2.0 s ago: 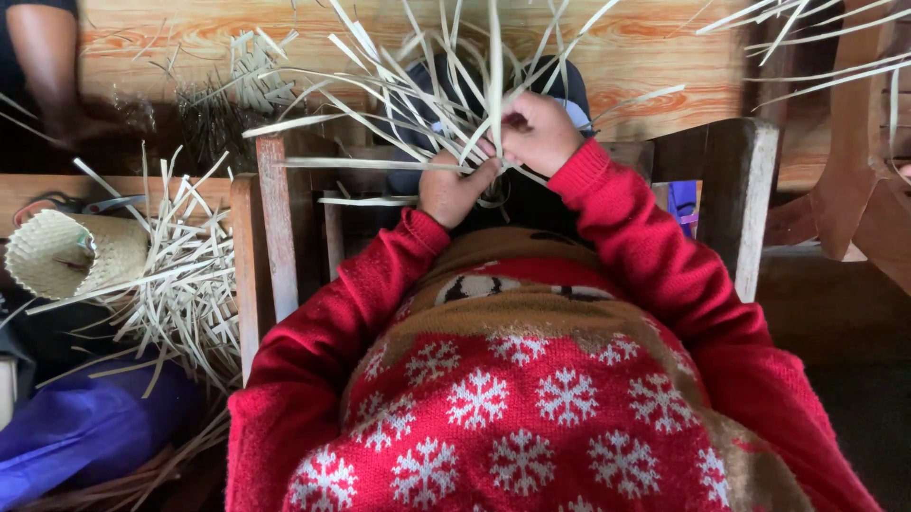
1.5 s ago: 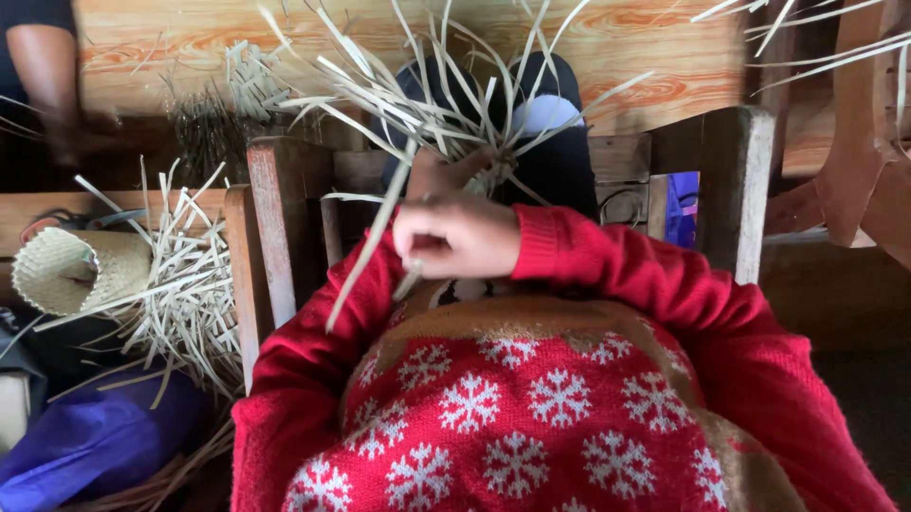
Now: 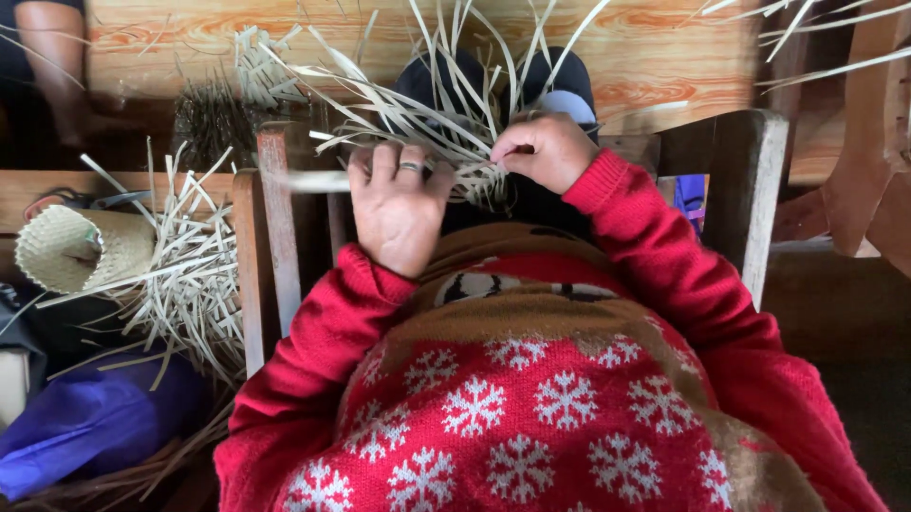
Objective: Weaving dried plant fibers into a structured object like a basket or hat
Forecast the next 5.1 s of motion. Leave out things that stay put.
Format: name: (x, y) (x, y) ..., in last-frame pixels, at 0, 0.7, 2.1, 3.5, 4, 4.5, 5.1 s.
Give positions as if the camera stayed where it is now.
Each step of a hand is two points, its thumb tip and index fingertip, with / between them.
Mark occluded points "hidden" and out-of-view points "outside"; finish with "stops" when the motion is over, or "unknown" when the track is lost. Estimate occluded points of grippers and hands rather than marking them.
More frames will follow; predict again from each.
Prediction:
partly woven fiber piece with long loose strands: (458, 142) (453, 139) (451, 131) (460, 136) (458, 131) (465, 126) (472, 127)
left hand: (455, 178)/(443, 176) (433, 208)/(450, 200) (464, 178)/(459, 185) (473, 183)/(478, 173) (463, 179)/(472, 172) (483, 175)/(481, 170) (478, 165)/(481, 168)
right hand: (497, 162)/(490, 157) (493, 144)/(461, 114) (469, 150)/(471, 145) (481, 169)/(481, 144) (475, 160)/(475, 122) (476, 153)/(479, 120) (495, 146)/(492, 143)

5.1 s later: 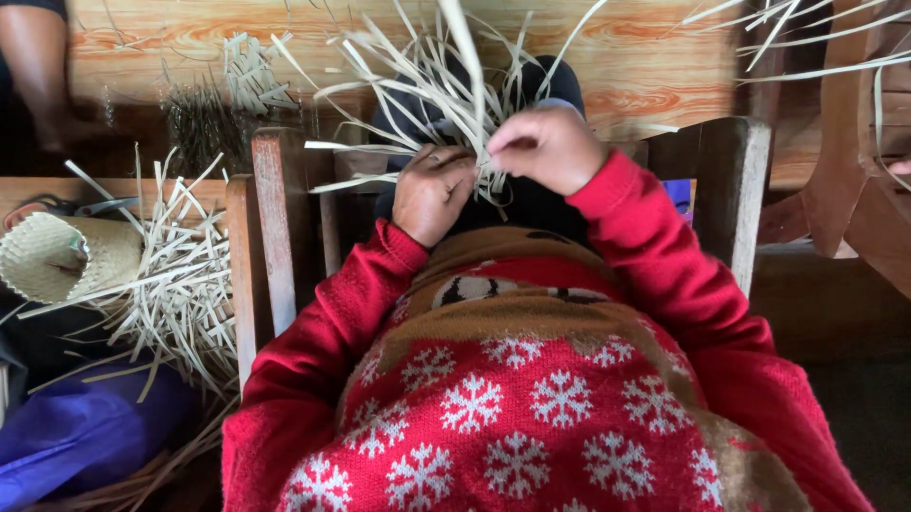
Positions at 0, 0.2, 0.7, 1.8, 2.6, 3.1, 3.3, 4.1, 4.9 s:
right hand: (490, 149)/(487, 146) (474, 161)/(479, 155) (482, 204)/(477, 197) (462, 181)/(466, 197) (490, 149)/(482, 138) (478, 161)/(480, 151) (485, 143)/(491, 138) (483, 208)/(490, 205) (493, 153)/(509, 144)

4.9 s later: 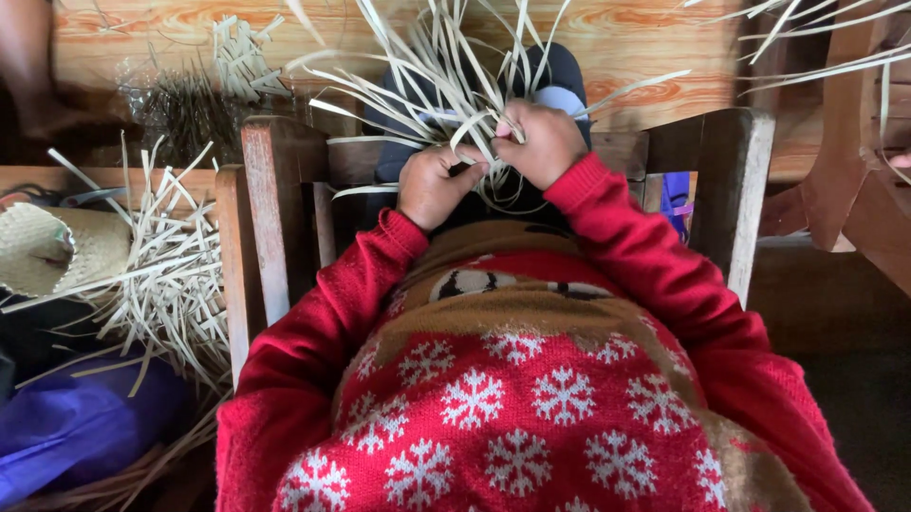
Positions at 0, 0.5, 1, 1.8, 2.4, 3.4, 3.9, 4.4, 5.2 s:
left hand: (481, 170)/(487, 159) (481, 166)/(488, 156) (482, 161)/(485, 153) (495, 164)/(492, 155) (491, 169)/(488, 159) (493, 168)/(489, 160) (478, 150)/(480, 137) (476, 156)/(482, 138) (491, 166)/(490, 167)
right hand: (492, 145)/(507, 136) (485, 147)/(500, 141) (485, 184)/(501, 199) (490, 147)/(484, 148) (483, 154)/(502, 146) (488, 134)/(502, 125) (493, 175)/(513, 180) (481, 171)/(501, 168) (491, 136)/(493, 153)

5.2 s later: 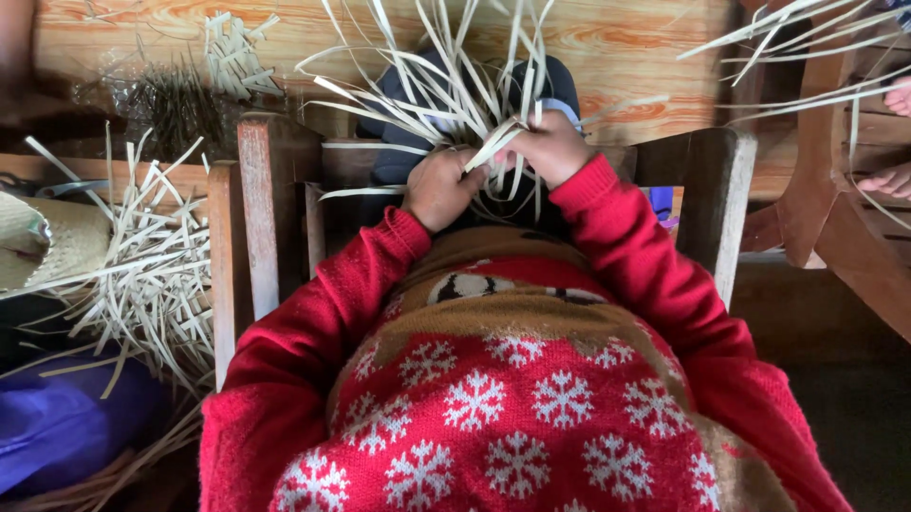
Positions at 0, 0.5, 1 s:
right hand: (491, 140)/(492, 156) (502, 147)/(496, 133) (498, 133)/(506, 127)

